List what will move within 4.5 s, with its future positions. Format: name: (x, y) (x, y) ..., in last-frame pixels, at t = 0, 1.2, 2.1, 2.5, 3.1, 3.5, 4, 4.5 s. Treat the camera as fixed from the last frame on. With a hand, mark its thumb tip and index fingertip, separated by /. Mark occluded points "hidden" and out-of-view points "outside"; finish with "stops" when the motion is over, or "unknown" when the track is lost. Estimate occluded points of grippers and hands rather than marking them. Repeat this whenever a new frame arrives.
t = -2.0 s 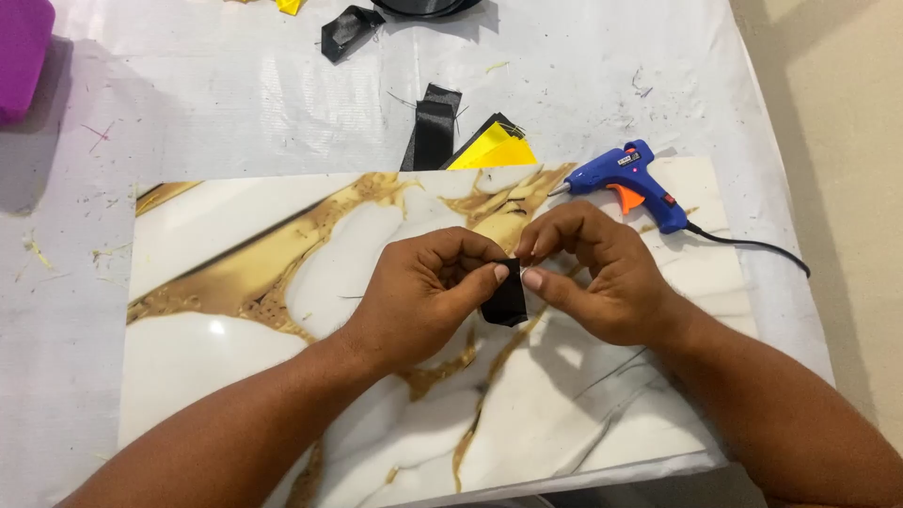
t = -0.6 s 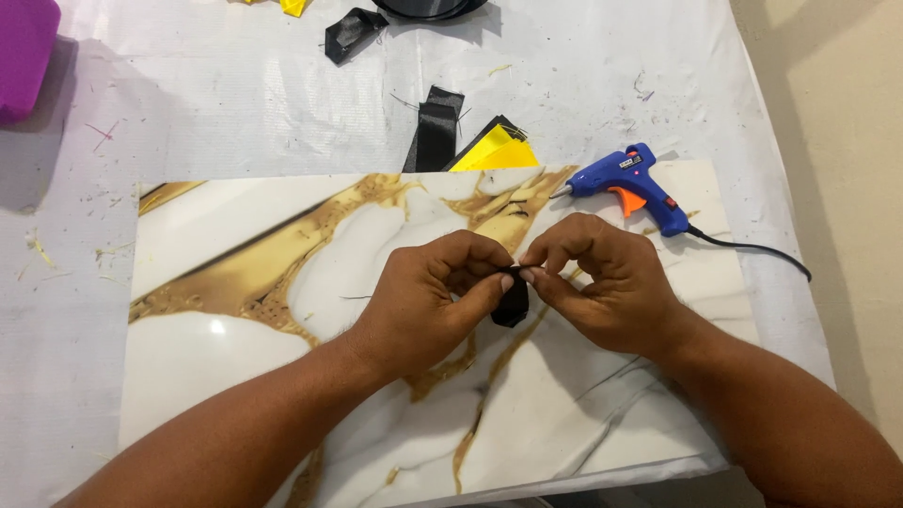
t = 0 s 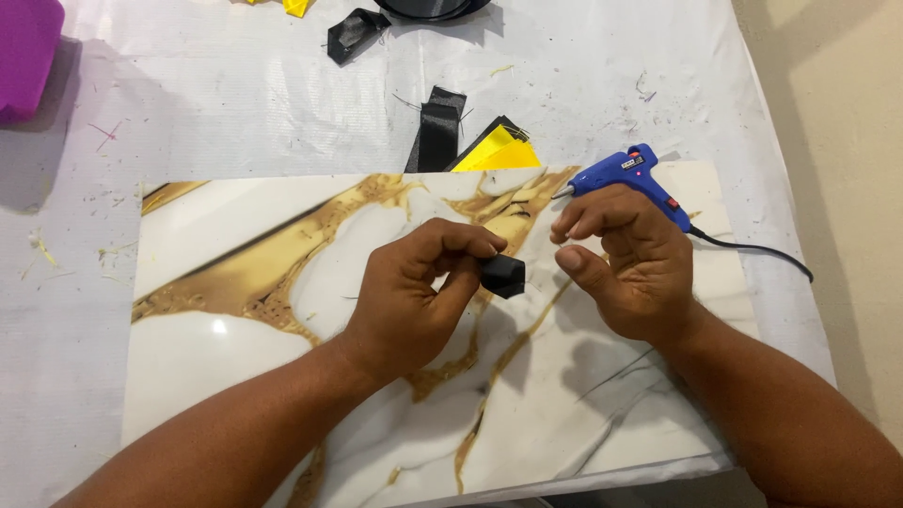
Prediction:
folded black ribbon piece: (502, 275) (518, 296) (507, 287) (517, 274) (516, 255) (509, 270) (504, 271) (315, 61)
left hand: (472, 254)/(485, 248) (490, 278)/(510, 275) (491, 266)/(494, 240) (501, 281)/(506, 242) (507, 296)/(514, 206) (498, 286)/(512, 274) (487, 288)/(506, 275) (320, 95)/(307, 45)
right hand: (564, 248)/(583, 235) (531, 289)/(576, 313) (539, 260)/(532, 229) (537, 250)/(535, 235) (548, 238)/(550, 223) (543, 259)/(536, 247) (549, 297)/(542, 272) (528, 284)/(520, 266)

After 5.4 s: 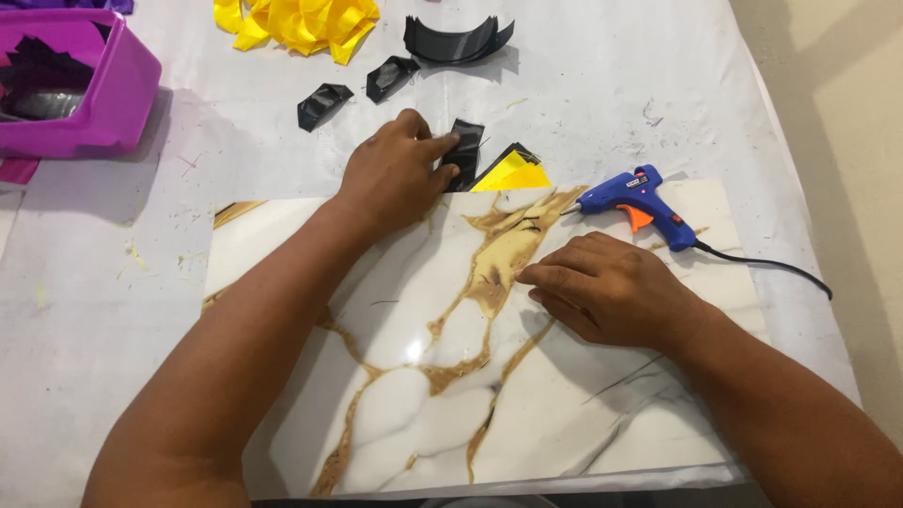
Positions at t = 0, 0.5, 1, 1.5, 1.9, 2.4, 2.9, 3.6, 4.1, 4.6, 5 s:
black ribbon strip: (463, 152) (454, 114) (521, 284) (533, 295) (522, 316) (511, 313) (510, 313) (511, 315) (504, 316) stops
blue hot glue gun: (632, 195) (632, 195) (632, 195) (632, 195) (632, 195) (632, 195) (632, 195) (633, 193) (650, 228) (605, 248) (598, 248)
left hand: (446, 168)/(450, 141) (444, 133)/(444, 90) (515, 302)/(509, 213) (516, 331)/(523, 302) (495, 292)/(490, 257) (496, 286)/(488, 259) (499, 284)/(507, 282) (499, 295)/(496, 288) (498, 299)/(504, 277) stops
right hand: (534, 291)/(520, 278) (533, 291)/(520, 278) (536, 284)/(526, 264) (542, 256)/(537, 246) (532, 279)/(525, 266) (534, 280)/(522, 264) (530, 290)/(535, 257) (618, 217)/(655, 215) (617, 268)/(642, 256) (584, 275)/(615, 273) (577, 277)/(603, 276)

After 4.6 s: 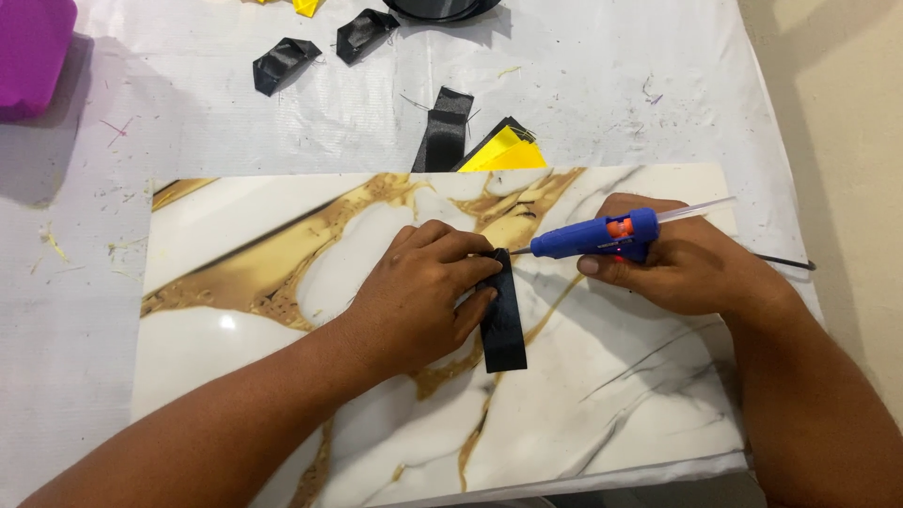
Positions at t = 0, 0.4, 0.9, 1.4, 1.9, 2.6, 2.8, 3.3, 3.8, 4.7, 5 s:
left hand: (492, 290)/(501, 268) (492, 292)/(501, 267) (492, 293)/(501, 268) (492, 292)/(501, 267) (493, 292)/(502, 267) (489, 280)/(497, 247) (489, 276)/(493, 241) (490, 273)/(493, 271) (473, 275)/(490, 285) (476, 274)/(497, 277) (479, 273)/(497, 278)

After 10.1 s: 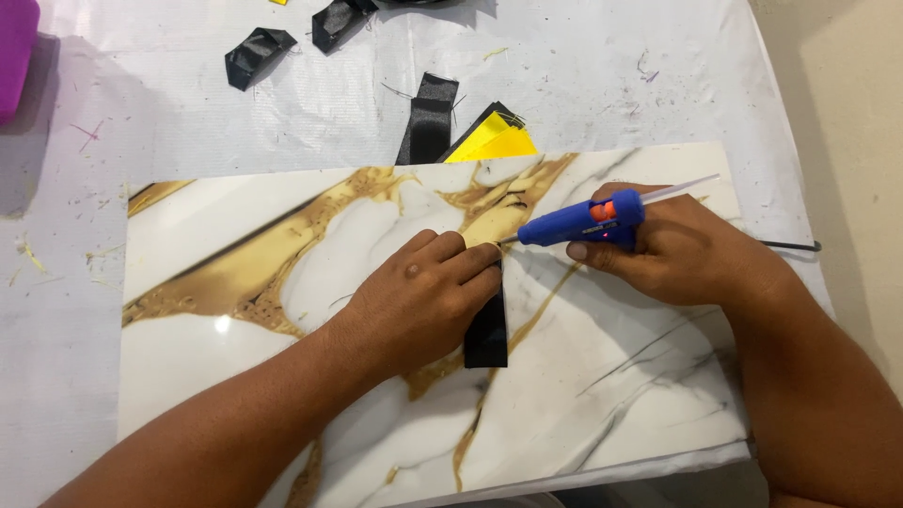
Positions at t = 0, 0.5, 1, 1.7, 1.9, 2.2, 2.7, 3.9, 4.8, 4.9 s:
blue hot glue gun: (588, 220) (614, 195) (612, 196) (614, 196) (613, 196) (614, 195) (616, 190) (615, 195) (595, 239) (593, 238)
left hand: (465, 276)/(482, 285) (463, 276)/(480, 283) (467, 275)/(480, 286) (473, 283)/(482, 290) (473, 284)/(482, 288) (471, 285)/(482, 291) (476, 285)/(482, 289) (457, 268)/(475, 274) (484, 268)/(477, 268) (483, 268)/(479, 267)
right hand: (578, 256)/(596, 243) (593, 233)/(643, 255) (590, 235)/(651, 255) (590, 234)/(645, 255) (590, 234)/(647, 256) (592, 233)/(645, 255) (595, 228)/(631, 248) (596, 234)/(645, 254) (585, 273)/(592, 260) (585, 272)/(600, 262)

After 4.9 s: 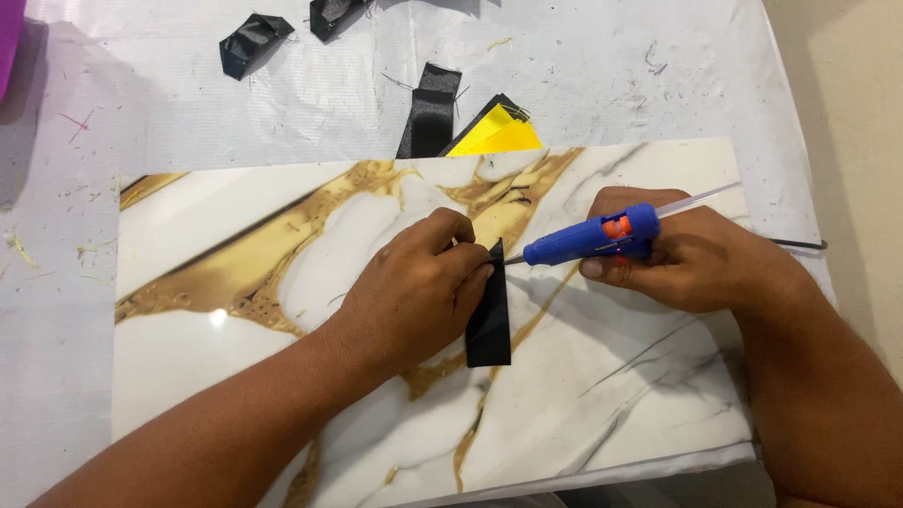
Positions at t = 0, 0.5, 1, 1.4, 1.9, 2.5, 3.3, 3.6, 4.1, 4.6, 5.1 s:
right hand: (590, 270)/(606, 260) (585, 274)/(596, 260) (584, 277)/(608, 265) (587, 275)/(606, 261) (585, 279)/(608, 264) (589, 282)/(603, 266) (587, 282)/(587, 268) (588, 282)/(603, 264) (585, 282)/(594, 264) (589, 282)/(591, 269) (585, 277)/(612, 262)

